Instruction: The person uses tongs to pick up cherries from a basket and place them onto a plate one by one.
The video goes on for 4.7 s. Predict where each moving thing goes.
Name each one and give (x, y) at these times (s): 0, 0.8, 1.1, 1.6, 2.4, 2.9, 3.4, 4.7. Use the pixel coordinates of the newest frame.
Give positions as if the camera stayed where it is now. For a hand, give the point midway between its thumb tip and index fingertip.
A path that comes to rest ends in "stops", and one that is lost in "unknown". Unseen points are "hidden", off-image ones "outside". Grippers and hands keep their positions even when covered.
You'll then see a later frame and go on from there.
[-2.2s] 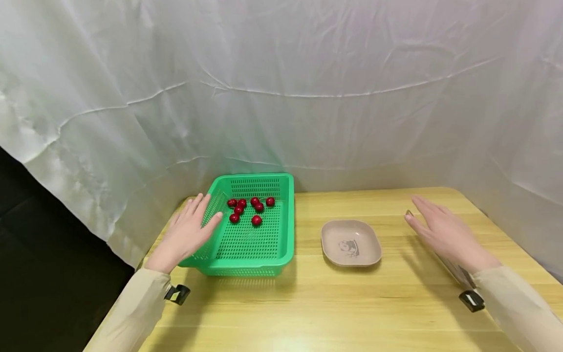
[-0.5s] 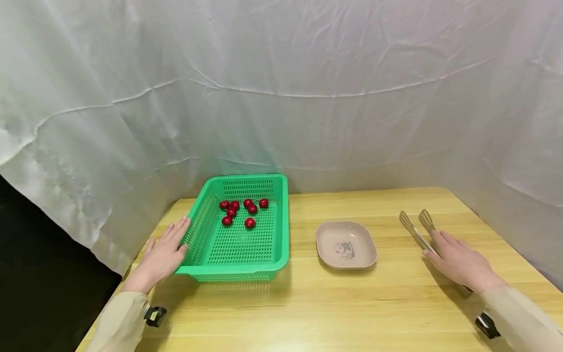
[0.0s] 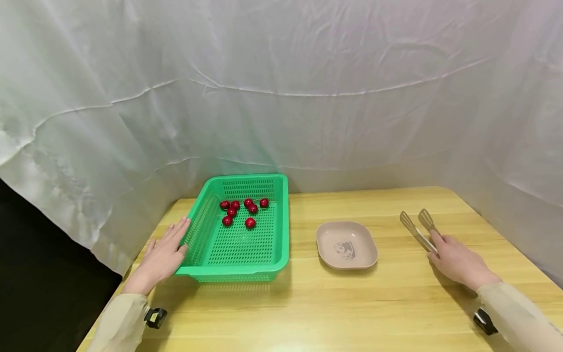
metal tongs: (434, 248) (416, 229) (403, 224) (387, 215) (343, 197) (320, 192) (291, 191) (273, 205)
right hand: (430, 243) (411, 227) (400, 223) (385, 213) (342, 195) (318, 190) (290, 191) (273, 208)

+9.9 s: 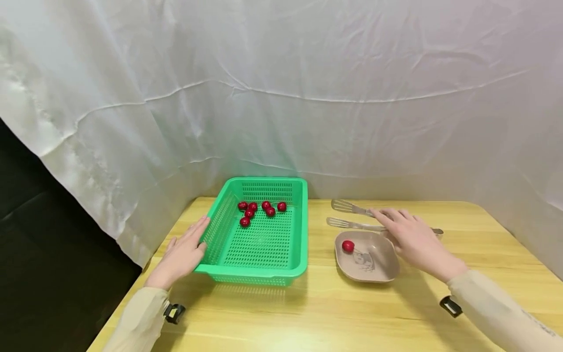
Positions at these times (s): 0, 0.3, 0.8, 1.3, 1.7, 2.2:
metal tongs: (378, 221) (369, 211) (347, 201) (322, 198) (308, 195) (297, 200)
right hand: (378, 222) (370, 210) (345, 198) (321, 198) (308, 196) (294, 199)

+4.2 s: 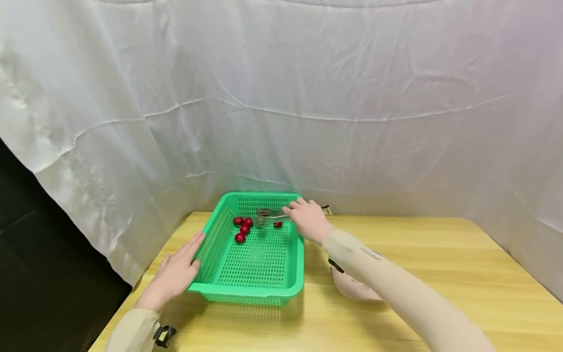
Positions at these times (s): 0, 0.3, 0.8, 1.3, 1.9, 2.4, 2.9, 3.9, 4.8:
metal tongs: (289, 214) (297, 213) (301, 211) (312, 210) (333, 213) (356, 217) (378, 226) (398, 259) (401, 257)
red cherry: (264, 216) (267, 211) (271, 207) (279, 202) (295, 203) (317, 203) (334, 213) (354, 245) (358, 262)
right hand: (290, 214) (295, 213) (303, 212) (315, 211) (333, 213) (360, 218) (377, 227) (402, 263) (398, 256)

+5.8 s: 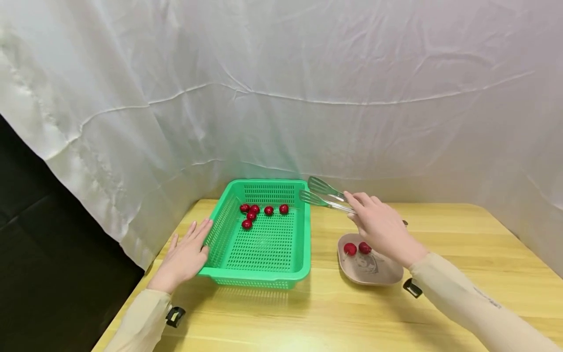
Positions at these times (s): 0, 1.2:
metal tongs: (350, 205) (298, 201)
right hand: (348, 204) (296, 202)

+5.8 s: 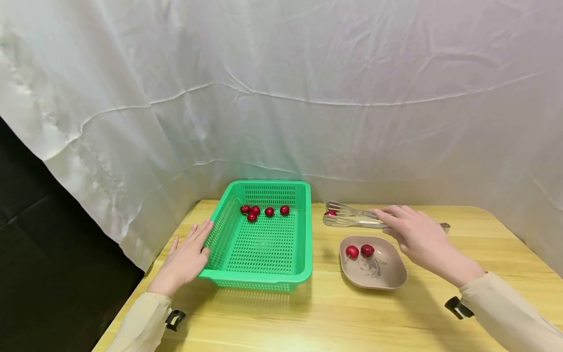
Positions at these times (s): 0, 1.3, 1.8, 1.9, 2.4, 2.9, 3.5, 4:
metal tongs: (380, 220) (401, 257) (386, 239) (381, 234) (358, 213) (336, 200) (316, 192) (305, 191)
red cherry: (331, 213) (369, 273) stops
right hand: (378, 220) (397, 257) (385, 240) (380, 234) (355, 213) (334, 200) (315, 193) (303, 193)

